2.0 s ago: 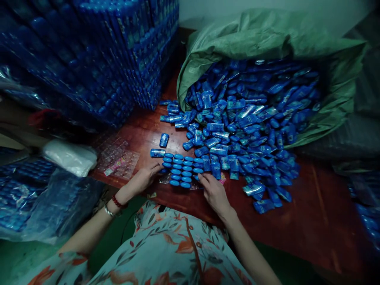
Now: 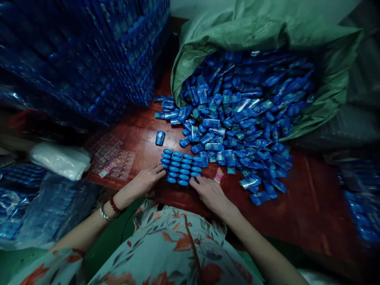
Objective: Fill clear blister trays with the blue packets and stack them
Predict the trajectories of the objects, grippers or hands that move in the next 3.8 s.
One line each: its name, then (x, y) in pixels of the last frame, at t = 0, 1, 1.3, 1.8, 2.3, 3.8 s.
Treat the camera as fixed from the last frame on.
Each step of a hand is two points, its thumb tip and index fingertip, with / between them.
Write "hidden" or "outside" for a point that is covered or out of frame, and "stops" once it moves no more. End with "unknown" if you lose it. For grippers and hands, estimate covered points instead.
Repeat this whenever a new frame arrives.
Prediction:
clear blister tray of blue packets: (180, 169) (177, 171) (177, 171) (177, 171) (177, 171) (176, 157)
blue packet: (195, 180) (192, 167) stops
blue packet: (160, 138) (153, 141) (139, 171) (146, 174) (159, 178) (159, 166)
blue packet: (204, 160) (210, 183) (191, 202) (199, 183) (201, 178) (189, 173)
left hand: (158, 178)/(166, 179) (156, 146)/(155, 139) (141, 170)/(136, 165) (148, 169)/(149, 165) (147, 180)/(151, 177) (156, 170)/(163, 172)
right hand: (198, 185)/(189, 181) (207, 180)/(210, 172) (195, 202)/(196, 195) (203, 178)/(203, 175) (205, 180)/(207, 173) (189, 175)/(188, 171)

